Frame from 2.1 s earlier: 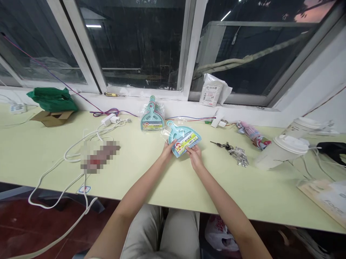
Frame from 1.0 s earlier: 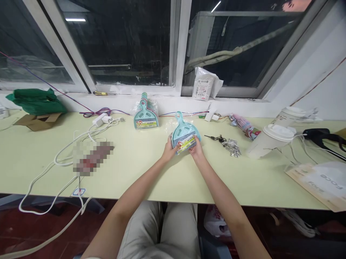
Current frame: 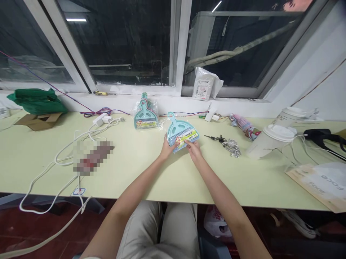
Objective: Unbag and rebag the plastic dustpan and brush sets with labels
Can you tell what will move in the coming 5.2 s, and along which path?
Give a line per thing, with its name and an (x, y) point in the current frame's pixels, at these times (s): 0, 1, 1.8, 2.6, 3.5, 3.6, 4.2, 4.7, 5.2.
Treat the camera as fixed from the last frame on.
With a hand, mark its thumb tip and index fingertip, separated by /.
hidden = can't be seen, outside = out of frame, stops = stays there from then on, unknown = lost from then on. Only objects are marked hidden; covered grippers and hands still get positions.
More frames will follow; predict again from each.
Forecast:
light blue dustpan: (181, 132) (182, 131) (181, 133) (179, 133) (172, 138) (173, 137) (181, 133) (163, 130) (142, 117)
light blue hand brush: (180, 131) (182, 130) (181, 132) (179, 132) (172, 137) (173, 136) (181, 132) (163, 129) (141, 117)
yellow paper label: (186, 138) (186, 138) (184, 140) (182, 141) (172, 143) (174, 143) (180, 142) (163, 138) (143, 125)
clear plastic bag: (180, 134) (181, 133) (181, 136) (180, 136) (173, 140) (174, 139) (181, 134) (164, 131) (142, 118)
left hand: (179, 143)/(171, 131) (172, 136)/(163, 128) (176, 140)/(174, 135) (174, 141)/(172, 135) (167, 141)/(168, 140) (169, 143)/(169, 139) (172, 141)/(169, 135) (153, 138)/(152, 135) (134, 124)/(130, 120)
right hand: (184, 140)/(188, 138) (185, 139)/(189, 138) (184, 141)/(188, 139) (181, 142)/(185, 140) (185, 143)/(183, 142) (186, 142)/(183, 142) (189, 141)/(192, 136) (173, 139)/(174, 133) (151, 124)/(153, 115)

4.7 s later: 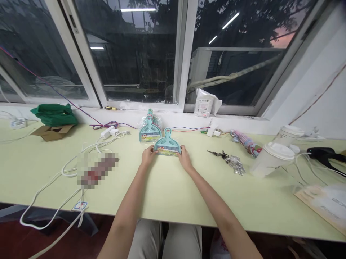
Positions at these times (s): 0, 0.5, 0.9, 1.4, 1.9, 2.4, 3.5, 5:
light blue dustpan: (168, 144) (147, 131) (148, 132) (148, 132) (148, 132) (148, 132) (148, 132) (162, 144)
light blue hand brush: (168, 143) (147, 131) (148, 132) (148, 132) (148, 132) (148, 132) (148, 132) (162, 143)
yellow paper label: (167, 152) (148, 138) (149, 139) (149, 139) (149, 139) (149, 139) (149, 139) (168, 149)
clear plastic bag: (168, 145) (147, 132) (148, 132) (148, 132) (148, 132) (148, 132) (148, 132) (161, 150)
left hand: (157, 151)/(156, 148) (140, 137)/(136, 133) (138, 138)/(133, 136) (133, 151)/(126, 150) (136, 150)/(130, 149) (138, 150)/(131, 149) (141, 153)/(140, 149) (155, 148)/(151, 147)
right hand: (177, 153)/(178, 147) (156, 138)/(158, 129) (159, 141)/(164, 131) (173, 159)/(168, 156) (171, 161)/(167, 157) (170, 160)/(167, 157) (166, 161)/(164, 159) (172, 156)/(170, 159)

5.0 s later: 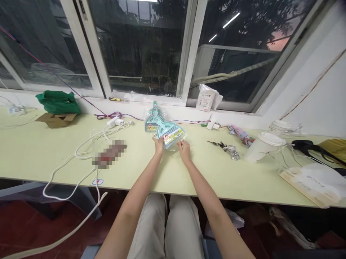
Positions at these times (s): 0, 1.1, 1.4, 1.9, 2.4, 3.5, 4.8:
light blue dustpan: (169, 132) (181, 138) (174, 139) (168, 142) (171, 145) (187, 147) (185, 142)
light blue hand brush: (168, 131) (180, 138) (173, 138) (168, 142) (171, 145) (182, 150) (181, 143)
yellow paper label: (173, 137) (185, 143) (178, 144) (204, 135) stops
clear plastic bag: (170, 135) (129, 131) (119, 135) stops
left hand: (163, 135)/(158, 134) (123, 118)/(119, 116) (157, 131)/(158, 132) (160, 136)/(159, 137) (165, 138)/(168, 138) (176, 145)/(177, 148) unknown
right hand: (179, 141)/(176, 145) (185, 143)/(187, 141) (179, 144)/(181, 140) (191, 135)/(192, 138) (172, 138)/(173, 140) (181, 144)/(182, 143) (185, 135)/(184, 135)

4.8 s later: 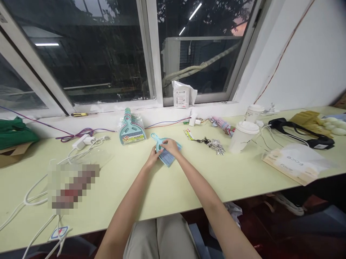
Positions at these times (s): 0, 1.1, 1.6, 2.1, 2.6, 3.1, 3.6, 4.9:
light blue dustpan: (168, 149) (153, 146) (152, 147) (161, 145) (161, 144) (165, 146) (161, 149) (162, 145)
light blue hand brush: (164, 151) (152, 147) (152, 147) (159, 144) (161, 144) (164, 146) (160, 148) (161, 145)
yellow paper label: (189, 135) (178, 149) (178, 150) (167, 147) (167, 148) (172, 149) (168, 151) (167, 149)
clear plastic bag: (81, 158) (81, 158) (81, 158) (81, 158) (81, 158) (81, 158) (85, 166) (156, 144)
right hand: (165, 142)/(164, 142) (180, 150)/(175, 147) (174, 153)/(176, 148) (162, 152)/(163, 144) (168, 149)/(178, 142) (169, 151)/(172, 148) (166, 154)/(168, 149) (166, 152)/(168, 150)

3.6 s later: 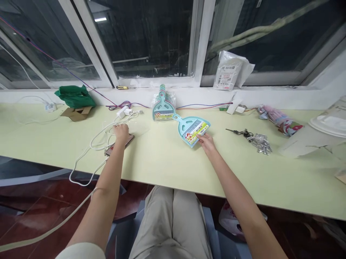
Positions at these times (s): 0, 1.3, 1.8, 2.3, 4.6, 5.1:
light blue dustpan: (191, 129) (193, 125) (199, 124) (200, 124) (198, 129) (198, 110)
light blue hand brush: (190, 128) (193, 124) (198, 123) (200, 123) (197, 128) (198, 110)
yellow paper label: (196, 133) (197, 131) (202, 130) (202, 134) (198, 136) (197, 117)
clear plastic bag: (125, 129) (190, 122) (198, 127) (200, 128) (198, 130) (198, 110)
left hand: (128, 129)/(128, 130) (187, 126)/(186, 125) (199, 135)/(195, 129) (195, 135)/(195, 132) (193, 136)/(183, 126) (188, 118)/(187, 117)
right hand: (195, 135)/(199, 131) (196, 133)/(198, 131) (200, 132)/(203, 130) (209, 128)/(210, 128) (207, 131)/(211, 126) (206, 119)/(208, 111)

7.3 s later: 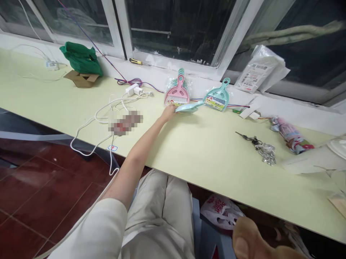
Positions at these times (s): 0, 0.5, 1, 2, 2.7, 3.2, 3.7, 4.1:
light blue dustpan: (188, 107) (198, 114) (195, 115) (216, 125) (200, 123) (205, 130) (194, 121) (190, 126)
light blue hand brush: (188, 106) (198, 113) (194, 114) (216, 123) (199, 125) (203, 132) (209, 138) (214, 143)
yellow paper label: hidden (201, 123) (198, 122) (221, 130) (235, 131) (250, 131) stops
clear plastic bag: (188, 108) (199, 116) (194, 118) (155, 107) (156, 113) stops
left hand: (179, 113)/(179, 109) (191, 115)/(190, 113) (188, 117)/(187, 115) (144, 100)/(140, 99) (195, 118)/(195, 119) (201, 124)/(204, 122) (191, 119)/(192, 115) (181, 118)/(180, 118)

